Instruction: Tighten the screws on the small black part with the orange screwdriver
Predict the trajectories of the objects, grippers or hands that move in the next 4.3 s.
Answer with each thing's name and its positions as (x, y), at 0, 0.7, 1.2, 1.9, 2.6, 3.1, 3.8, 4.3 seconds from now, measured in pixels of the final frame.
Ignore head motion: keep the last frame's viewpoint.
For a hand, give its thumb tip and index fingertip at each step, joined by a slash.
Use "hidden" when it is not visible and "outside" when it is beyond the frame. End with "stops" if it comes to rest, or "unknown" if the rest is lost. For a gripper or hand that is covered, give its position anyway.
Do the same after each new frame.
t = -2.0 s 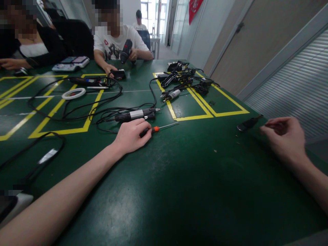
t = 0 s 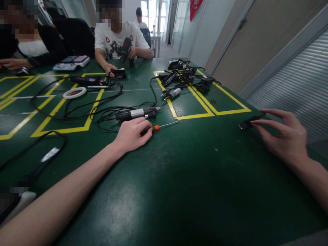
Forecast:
right hand: (253, 124)/(250, 124) (252, 127)/(250, 127) (248, 129)/(260, 124) (237, 131)/(259, 116) (237, 134)/(252, 115) (248, 143)/(249, 140) (244, 142)/(244, 141) (251, 137)/(251, 134)

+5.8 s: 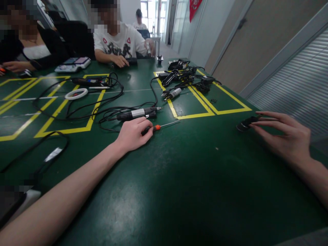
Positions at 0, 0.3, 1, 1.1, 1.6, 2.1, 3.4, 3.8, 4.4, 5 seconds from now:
small black part: (247, 124) (247, 124) (247, 124) (247, 124) (247, 123) (246, 123) (245, 122) (242, 123) (216, 141) (174, 170)
right hand: (251, 126)/(250, 127) (250, 127)/(250, 126) (253, 127)/(250, 124) (249, 128)/(254, 120) (242, 127)/(257, 114) (243, 128)/(253, 116) (240, 125)/(244, 118) (237, 127)/(236, 122) (213, 147)/(205, 138) (171, 186)/(162, 173)

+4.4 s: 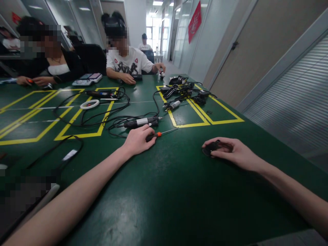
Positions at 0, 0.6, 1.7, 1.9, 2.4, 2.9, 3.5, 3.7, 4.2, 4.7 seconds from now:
orange and black screwdriver: (158, 134) (158, 134) (161, 137) (165, 143) (175, 136) (165, 155) (164, 161) (164, 165) (166, 167) (169, 136)
small black part: (211, 148) (173, 172) (155, 177) (155, 178) (155, 178) (155, 177) (155, 176) (155, 176) (158, 176) (160, 156)
left hand: (154, 137)/(154, 136) (154, 137)/(153, 136) (156, 140)/(153, 137) (158, 145)/(156, 141) (155, 185)/(159, 167) (153, 188)/(155, 176) (153, 185)/(157, 174) (154, 184)/(152, 181) (158, 180)/(152, 181) (160, 163)/(161, 154)
right hand: (209, 153)/(202, 146) (171, 186)/(163, 175) (156, 193)/(151, 166) (163, 158)/(162, 149) (172, 130)/(164, 125) (171, 147)/(151, 140) (168, 154)/(149, 153) (169, 156)/(148, 160) (170, 161)/(152, 164) (163, 136)/(157, 133)

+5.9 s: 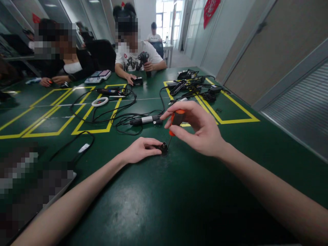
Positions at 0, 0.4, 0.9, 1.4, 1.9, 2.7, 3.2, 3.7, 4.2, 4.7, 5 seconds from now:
right hand: (169, 129)/(164, 113) (174, 123)/(164, 111) (177, 120)/(167, 116) (174, 122)/(166, 118) (176, 119)/(162, 114) (175, 120)/(161, 112) (178, 117)/(165, 113) (176, 116)/(165, 114) (172, 120)/(166, 116) (173, 119)/(168, 117) (176, 117)/(166, 114)

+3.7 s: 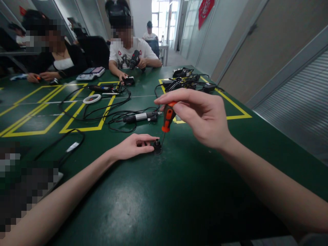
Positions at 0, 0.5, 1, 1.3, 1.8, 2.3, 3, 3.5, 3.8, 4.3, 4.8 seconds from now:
left hand: (155, 152)/(160, 143) (156, 152)/(157, 147) (155, 150)/(160, 143) (157, 152)/(158, 145) (155, 151)/(160, 142) (157, 152)/(158, 146) (158, 154)/(158, 145) (157, 153)/(155, 148) (156, 153)/(157, 146) (155, 153)/(159, 143) (157, 152)/(158, 146)
right hand: (168, 108)/(156, 107) (164, 113)/(157, 108) (165, 112)/(159, 109) (167, 110)/(157, 107) (170, 110)/(159, 109) (169, 114)/(163, 109) (171, 112)/(160, 109) (168, 116)/(156, 111) (165, 117)/(158, 111) (167, 115)/(158, 109) (168, 112)/(154, 107)

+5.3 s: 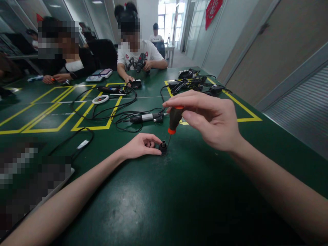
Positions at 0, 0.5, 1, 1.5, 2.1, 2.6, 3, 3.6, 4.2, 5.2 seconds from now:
right hand: (177, 115)/(165, 111) (180, 111)/(164, 109) (176, 116)/(166, 116) (174, 116)/(167, 111) (179, 113)/(166, 109) (180, 112)/(164, 110) (177, 114)/(167, 108) (176, 118)/(167, 115) (171, 122)/(170, 116) (175, 119)/(170, 118)

